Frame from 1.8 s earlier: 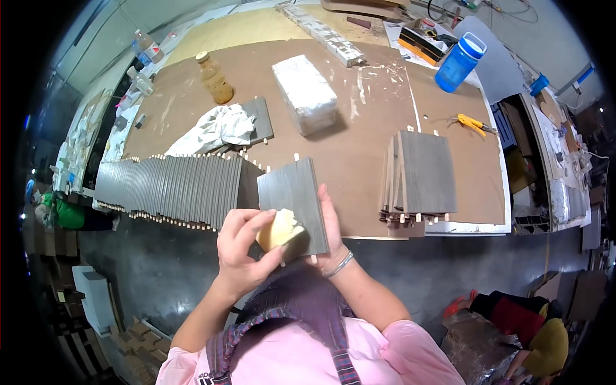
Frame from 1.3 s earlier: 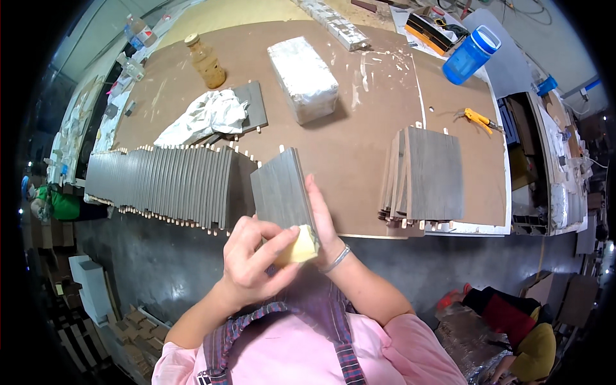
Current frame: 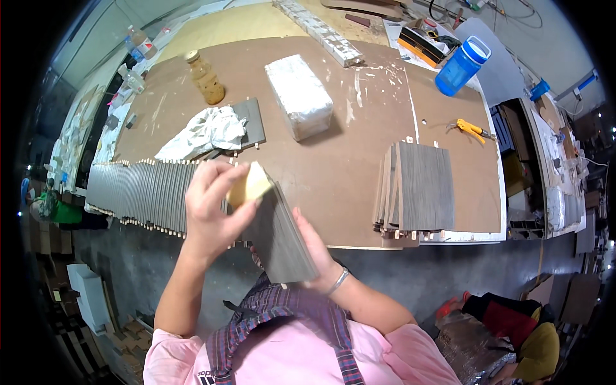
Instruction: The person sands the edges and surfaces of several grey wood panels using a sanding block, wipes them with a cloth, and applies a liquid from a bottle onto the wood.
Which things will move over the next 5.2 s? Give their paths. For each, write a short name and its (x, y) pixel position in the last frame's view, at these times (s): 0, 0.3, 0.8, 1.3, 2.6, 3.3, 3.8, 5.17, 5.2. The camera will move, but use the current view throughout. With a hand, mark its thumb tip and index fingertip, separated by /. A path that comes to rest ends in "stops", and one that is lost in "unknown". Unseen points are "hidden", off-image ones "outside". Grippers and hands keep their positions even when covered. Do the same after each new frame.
grey wood panel with dowels: (275, 234) (280, 235) (303, 220) (297, 220) (298, 221) (283, 206) (262, 220) stops
yellow sanding block: (249, 187) (232, 171) (231, 217) (260, 269) (214, 202) (265, 274) (273, 264) stops
left hand: (252, 200)/(246, 168) (233, 182)/(221, 155) (220, 226)/(222, 198) (254, 284)/(247, 255) (206, 212)/(200, 187) (245, 291)/(254, 257) (263, 278)/(258, 255) stops
right hand: (296, 210)/(262, 214) (301, 207)/(263, 213) (304, 210)/(286, 212) (315, 195)/(305, 188) (317, 205)/(314, 194) (315, 201)/(317, 183) (286, 206)/(313, 171) (279, 205)/(299, 166) (278, 205)/(299, 166)

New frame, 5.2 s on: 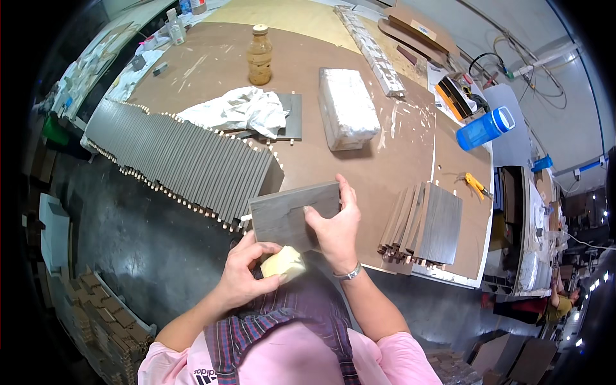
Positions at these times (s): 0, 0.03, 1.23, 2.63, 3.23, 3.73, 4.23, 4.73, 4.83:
grey wood panel with dowels: (295, 218) (295, 218) (300, 210) (321, 233) (318, 232) (328, 207) (332, 177) (348, 205) (358, 227)
yellow sanding block: (283, 265) (283, 265) (290, 256) (240, 172) (236, 157) stops
white cloth: (241, 112) (241, 112) (241, 112) (241, 112) (241, 112) (248, 110) (244, 99) (353, 146) (367, 172)
left hand: (281, 278)/(279, 252) (280, 278)/(278, 252) (293, 267)/(288, 241) (236, 163)/(242, 167) (227, 139)/(230, 148) (237, 112)/(231, 106) (242, 92)/(246, 90) (351, 140)/(358, 134) (372, 184)/(380, 176)
right hand: (311, 207)/(339, 177) (310, 207)/(338, 177) (281, 216)/(340, 177) (358, 232)/(351, 228) (349, 235)/(344, 225) (354, 223)/(345, 207) (333, 206)/(347, 184) (345, 239)/(360, 213) (352, 246)/(367, 223)

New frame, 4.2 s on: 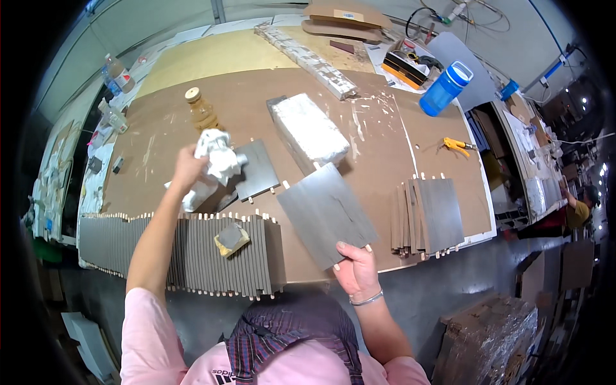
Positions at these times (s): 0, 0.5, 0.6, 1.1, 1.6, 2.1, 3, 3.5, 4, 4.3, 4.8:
grey wood panel with dowels: (326, 216) (354, 238) (373, 250) (394, 262) (398, 257) (391, 266) (344, 263) (336, 261) stops
white cloth: (212, 164) (335, 176) (359, 195) (371, 208) (327, 192) stops
thin metal scraper blade: (227, 201) (227, 201) (227, 201) (227, 201) (227, 201) (227, 201) (227, 201) (237, 193) (227, 198) (229, 198) (225, 190)
left hand: (207, 162)/(209, 157) (331, 180)/(335, 173) (366, 213)/(371, 205) (393, 220)/(404, 219) (384, 252)/(374, 196) (374, 263)/(368, 205) (208, 192)/(208, 186) (231, 201)/(231, 196) (219, 208)/(220, 198) (218, 202)/(221, 196) (215, 196)/(218, 192)
right hand: (339, 243)/(343, 215) (361, 268)/(365, 238) (369, 268)/(374, 241) (384, 276)/(388, 248) (395, 286)/(391, 254) (387, 297)/(383, 262) (360, 268)/(353, 259) (353, 271)/(350, 262) (349, 272)/(344, 272) (351, 276)/(345, 275) (349, 275)/(343, 278)

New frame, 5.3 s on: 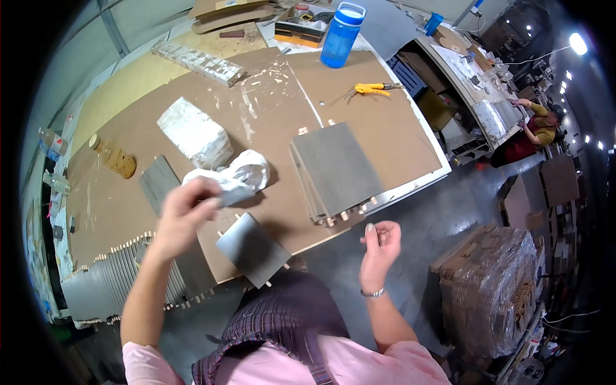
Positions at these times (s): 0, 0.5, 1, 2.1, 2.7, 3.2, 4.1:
thin metal scraper blade: (231, 196) (345, 153) (347, 155) hidden (243, 242) (259, 234) (272, 245)
left hand: (214, 205)/(218, 196) (328, 157)/(334, 151) (334, 159)/(340, 156) (364, 246)/(375, 234) (233, 254)/(235, 245) (257, 237)/(256, 235) (264, 246)/(260, 250)
right hand: (370, 225)/(375, 227) (357, 195)/(367, 199) (350, 199)/(365, 200) (348, 242)/(358, 239) (290, 267)/(292, 276) (280, 264)/(283, 279) (281, 263)/(294, 280)

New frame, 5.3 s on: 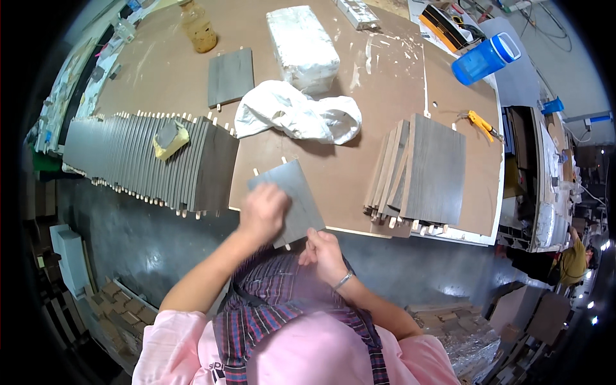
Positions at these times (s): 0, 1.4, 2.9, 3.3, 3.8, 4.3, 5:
white cloth: (296, 114) (296, 114) (296, 114) (297, 116) (301, 179) (266, 138) (257, 127)
thin metal scraper blade: hidden (293, 198) (161, 84) (165, 91) (171, 99) stops
left hand: (285, 203)/(284, 202) (287, 201)/(284, 200) (151, 88)/(157, 80) (207, 81)/(214, 74) (274, 158)/(307, 97) (236, 121)/(237, 127) (222, 103)/(244, 92)
right hand: (310, 226)/(312, 247) (313, 224)/(315, 246) (318, 180)/(332, 161) (340, 125)/(336, 123) (390, 99)/(385, 97) (284, 103)/(288, 87) (236, 20)/(241, 20)

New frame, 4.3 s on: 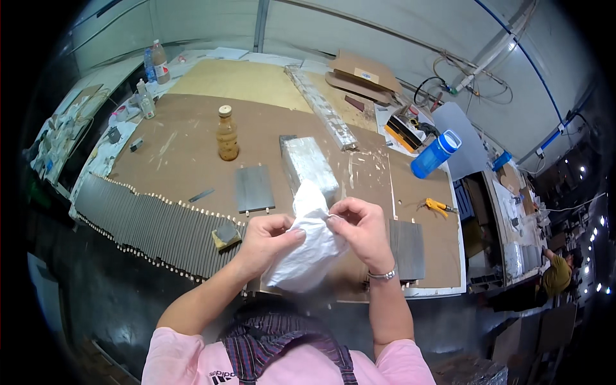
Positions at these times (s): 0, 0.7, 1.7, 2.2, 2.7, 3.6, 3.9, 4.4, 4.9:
grey wood panel with dowels: (310, 285) (310, 285) (310, 285) (310, 285) (310, 285) (310, 285) (310, 285) (299, 278) (299, 282)
white cloth: (306, 243) (298, 235) (277, 235) (290, 243) (281, 245) (289, 267) (274, 260) (286, 292) (277, 289)
bottle of amber liquid: (226, 135) (226, 135) (280, 162) (330, 201) (318, 193) (238, 137) stops
left hand: (304, 235)/(302, 237) (288, 222)/(298, 215) (264, 222)/(266, 203) (280, 232)/(285, 210) (268, 234)/(272, 214) (275, 264)/(280, 254) (268, 250)/(273, 230) (309, 307)/(325, 290) (305, 301)/(316, 284)
right hand: (328, 225)/(329, 217) (292, 165)/(293, 165) (284, 182)/(280, 148) (337, 202)/(320, 186) (324, 195)/(307, 179) (244, 142)/(256, 120) (326, 276)/(331, 275) (321, 303)/(316, 306) (319, 305)/(315, 303)

